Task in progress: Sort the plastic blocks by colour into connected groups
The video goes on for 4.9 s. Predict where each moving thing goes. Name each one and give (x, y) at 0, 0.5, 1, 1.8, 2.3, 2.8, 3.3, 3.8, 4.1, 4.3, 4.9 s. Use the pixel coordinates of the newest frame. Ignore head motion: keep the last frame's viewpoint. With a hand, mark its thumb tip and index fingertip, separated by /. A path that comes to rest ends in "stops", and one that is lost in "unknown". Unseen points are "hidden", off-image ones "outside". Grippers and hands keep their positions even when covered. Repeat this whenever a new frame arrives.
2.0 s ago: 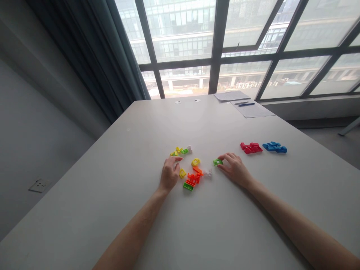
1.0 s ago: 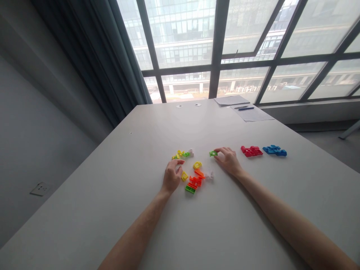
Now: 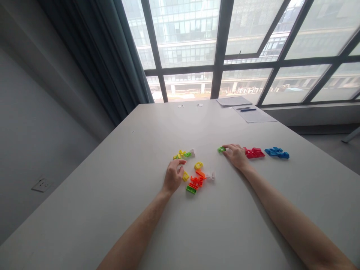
green plastic block: (222, 150) (222, 150) (235, 150) (252, 164) stops
green rectangular block: (191, 191) (191, 191) (191, 191) (191, 191) (191, 191) (191, 191) (191, 191) (189, 194) (188, 195) (188, 191) (192, 179)
left hand: (180, 168)/(186, 163) (180, 168)/(186, 163) (181, 167)/(186, 163) (181, 168)/(186, 163) (181, 168)/(186, 163) (184, 169)/(188, 165) (186, 169)/(190, 168) (192, 200)/(189, 186) (188, 204)/(188, 191) (189, 194)/(189, 189) (190, 182)/(192, 178)
right hand: (224, 150)/(222, 148) (224, 151)/(221, 148) (238, 153)/(235, 148) (256, 166)/(253, 162) (258, 168)/(255, 162) (229, 169)/(225, 168) (214, 166)/(209, 166) (214, 166)/(209, 166) (214, 165)/(209, 165) (214, 166)/(209, 166) (210, 174)/(206, 173)

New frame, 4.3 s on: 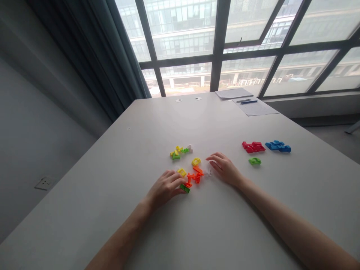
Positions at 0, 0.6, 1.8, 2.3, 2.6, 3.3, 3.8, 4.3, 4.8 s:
green rectangular block: (184, 188) (189, 176) (202, 172) (267, 155) (266, 159) (257, 166) stops
left hand: (185, 191)/(186, 186) (186, 179)/(188, 175) (188, 180)/(191, 175) (177, 168)/(182, 167) stops
right hand: (211, 162)/(206, 162) (207, 170)/(202, 170) (207, 173)/(206, 171) (271, 158)/(270, 156) (270, 162)/(269, 158) (262, 167)/(265, 166) (260, 167)/(264, 167) (260, 167)/(264, 166) (250, 167)/(247, 166)

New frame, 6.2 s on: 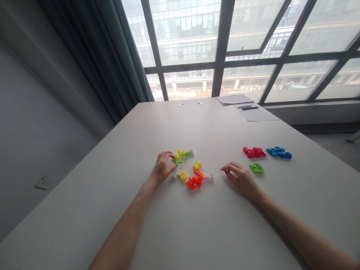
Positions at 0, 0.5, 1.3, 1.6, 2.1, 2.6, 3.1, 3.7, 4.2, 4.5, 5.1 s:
green block with stem: (178, 160) (206, 174) (214, 183) (216, 180) (267, 158) (264, 165) stops
small green block: (187, 154) (187, 154) (187, 154) (187, 154) (187, 154) (187, 154) (187, 154) (187, 154) (189, 154) (191, 156) (190, 165)
left hand: (177, 164)/(175, 159) (203, 177)/(203, 171) (214, 188)/(212, 181) (207, 182)/(208, 176) (171, 159)/(175, 158) (171, 159)/(175, 157) (172, 159)/(176, 157) (174, 159)/(177, 157) (181, 163)/(188, 156) (186, 165)/(190, 160) (186, 165)/(186, 163)
right hand: (227, 172)/(222, 172) (220, 182)/(218, 178) (218, 184)/(216, 182) (221, 181)/(220, 180) (272, 162)/(270, 158) (268, 167)/(270, 165) (268, 167)/(267, 165) (249, 160)/(247, 160) (224, 172)/(219, 172) stops

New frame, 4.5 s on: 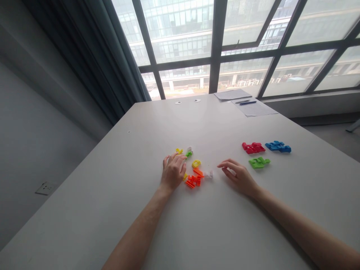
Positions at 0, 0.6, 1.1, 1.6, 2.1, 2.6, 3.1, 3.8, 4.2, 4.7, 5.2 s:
small green block: (189, 154) (189, 163) (191, 163) (211, 177) (211, 180) (212, 176) (209, 177) (213, 179) (212, 180) (230, 179) (272, 168)
left hand: (184, 164)/(188, 159) (185, 164)/(185, 161) (190, 165)/(189, 164) (207, 181)/(209, 179) (207, 180)/(209, 177) (207, 180)/(209, 175) (210, 183)/(209, 171) (211, 185)/(211, 176) (210, 184)/(207, 179) (208, 182)/(206, 180) (204, 177)/(205, 178)
right hand: (224, 169)/(219, 169) (224, 169)/(219, 170) (223, 169)/(218, 170) (213, 180)/(213, 178) (212, 184)/(215, 181) (214, 181)/(218, 181) (214, 182)/(213, 183) (215, 179)/(217, 176) (215, 178)/(214, 178) (233, 180)/(233, 179) (278, 170)/(277, 165)

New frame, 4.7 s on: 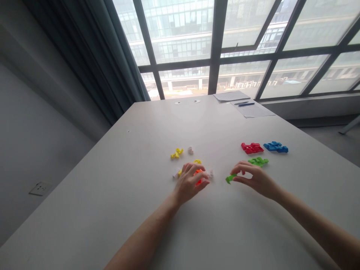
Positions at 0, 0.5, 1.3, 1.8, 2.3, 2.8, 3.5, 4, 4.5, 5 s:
small green block: (231, 178) (270, 167) (266, 166) stops
white plastic block: (210, 175) (210, 175) (210, 175) (210, 175) (210, 175) (210, 175) (210, 175) (208, 173) (212, 167) (209, 164)
left hand: (209, 181)/(207, 180) (205, 176)/(206, 177) (205, 177)/(206, 178) (205, 177)/(206, 177) (205, 177)/(206, 178) (184, 161)/(186, 159) (187, 169)/(190, 168) (184, 165)/(188, 165) (183, 171)/(185, 166) (184, 176)/(185, 168)
right hand: (233, 179)/(233, 178) (276, 169)/(275, 165) (274, 171)/(270, 167) (274, 169)/(269, 166) (275, 168)/(269, 165) (246, 170)/(238, 166) (208, 175)/(203, 169) (209, 174)/(204, 169) (213, 166)/(212, 169) (212, 168)/(208, 167)

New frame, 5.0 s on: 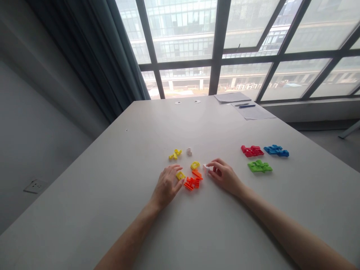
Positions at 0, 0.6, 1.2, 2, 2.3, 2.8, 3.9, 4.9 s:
white plastic block: (208, 167) (208, 168) (210, 168) (200, 177) (201, 181) (200, 183) hidden (184, 178)
yellow square block: (180, 175) (180, 176) (179, 177) (174, 174) (173, 172) (191, 180) (210, 162) (209, 164)
bunch of orange blocks: (193, 181) (193, 181) (193, 181) (191, 183) (189, 184) (190, 187) hidden (178, 182)
left hand: (182, 179)/(183, 170) (183, 180)/(183, 171) (183, 181)/(181, 173) (181, 176)/(177, 171) (180, 175)/(177, 169) (189, 184)/(192, 175) (195, 192)/(202, 189) (180, 179)/(185, 177)
right hand: (210, 171)/(206, 169) (210, 171)/(208, 166) (214, 170)/(209, 164) (202, 182)/(203, 176) (200, 183)/(199, 178) (200, 186)/(200, 177) (215, 164)/(213, 160) (215, 165)/(212, 161)

